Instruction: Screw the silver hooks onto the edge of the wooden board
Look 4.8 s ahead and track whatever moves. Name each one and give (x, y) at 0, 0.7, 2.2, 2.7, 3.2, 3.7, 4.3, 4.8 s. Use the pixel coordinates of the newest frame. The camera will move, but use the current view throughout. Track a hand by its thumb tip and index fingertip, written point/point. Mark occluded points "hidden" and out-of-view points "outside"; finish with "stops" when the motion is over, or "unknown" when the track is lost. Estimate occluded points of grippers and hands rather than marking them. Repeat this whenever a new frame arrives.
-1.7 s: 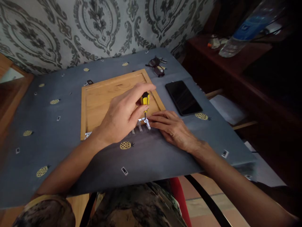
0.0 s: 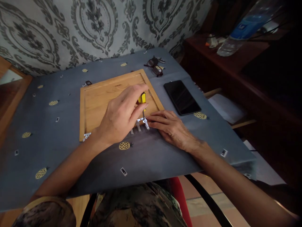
left hand: (143, 103)/(153, 91) (147, 106)/(153, 96) (148, 107)/(156, 94) (149, 107)/(157, 94) (147, 107)/(155, 93) (147, 107)/(156, 93) (150, 105)/(158, 91) (145, 103)/(159, 85)

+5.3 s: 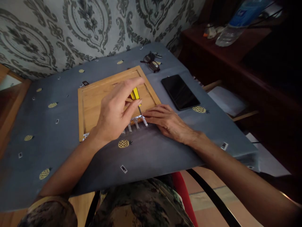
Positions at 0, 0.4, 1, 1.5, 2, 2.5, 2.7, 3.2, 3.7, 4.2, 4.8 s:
yellow and black screwdriver: (137, 98) (139, 99) (141, 100) (139, 99) (141, 101) (141, 101) (142, 101) (142, 104) (129, 94) (136, 99) (139, 101)
left hand: (139, 100)/(145, 82) (139, 101)/(148, 86) (141, 103)/(154, 87) (139, 102)/(148, 86) (143, 103)/(151, 90) (147, 105)/(155, 89) (143, 103)/(155, 91) (146, 106)/(150, 95) (136, 96)/(135, 78) (138, 101)/(141, 88) (139, 104)/(149, 93)

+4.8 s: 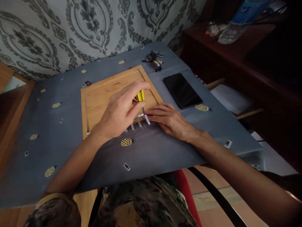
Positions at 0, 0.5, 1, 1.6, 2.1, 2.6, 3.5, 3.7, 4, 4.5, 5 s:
yellow and black screwdriver: (142, 99) (143, 99) (135, 92) (138, 97) (141, 99) (143, 99) (141, 98) (141, 98) (141, 98) stops
left hand: (142, 102)/(152, 91) (143, 101)/(156, 91) (141, 95)/(141, 80) (141, 100)/(143, 89) (143, 101)/(150, 90) (143, 101)/(154, 91) (144, 99)/(146, 88) (145, 99)/(145, 88) (145, 99)/(145, 88) (144, 101)/(147, 88) (146, 102)/(147, 92)

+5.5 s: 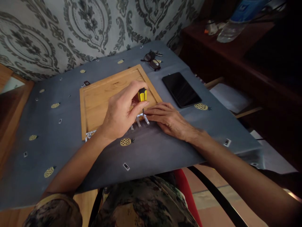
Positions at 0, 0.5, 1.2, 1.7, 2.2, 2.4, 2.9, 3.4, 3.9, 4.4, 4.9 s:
yellow and black screwdriver: (143, 100) (141, 98) (137, 97) (138, 98) (141, 99) (143, 100) (145, 104) (141, 101) (135, 96) (137, 99) (139, 101)
left hand: (144, 102)/(148, 92) (142, 100)/(152, 83) (142, 99)/(140, 88) (142, 100)/(140, 89) (142, 101)/(147, 89) (142, 103)/(153, 86) (149, 105)/(153, 93) (142, 103)/(153, 86) (143, 98)/(140, 85) (141, 100)/(141, 91) (142, 102)/(144, 93)

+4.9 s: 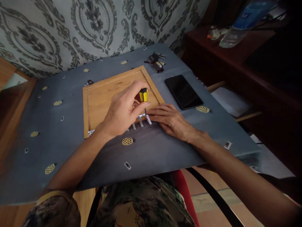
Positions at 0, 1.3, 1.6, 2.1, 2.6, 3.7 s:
yellow and black screwdriver: (144, 100) (145, 100) (132, 87) (132, 106) (129, 109) (129, 109)
left hand: (146, 102)/(150, 93) (147, 101)/(160, 87) (139, 91)/(142, 70) (133, 114)/(143, 113) (137, 115)/(143, 116) (129, 116)/(143, 117)

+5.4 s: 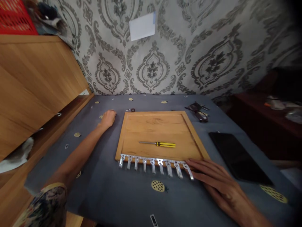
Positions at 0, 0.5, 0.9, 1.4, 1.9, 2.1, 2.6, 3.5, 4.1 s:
right hand: (201, 179)/(185, 171) (202, 180)/(187, 175) (203, 179)/(187, 174) (204, 180)/(187, 173) (204, 180)/(189, 173) (204, 181)/(189, 173) (204, 182)/(188, 174) (203, 185)/(189, 174) (206, 184)/(189, 175)

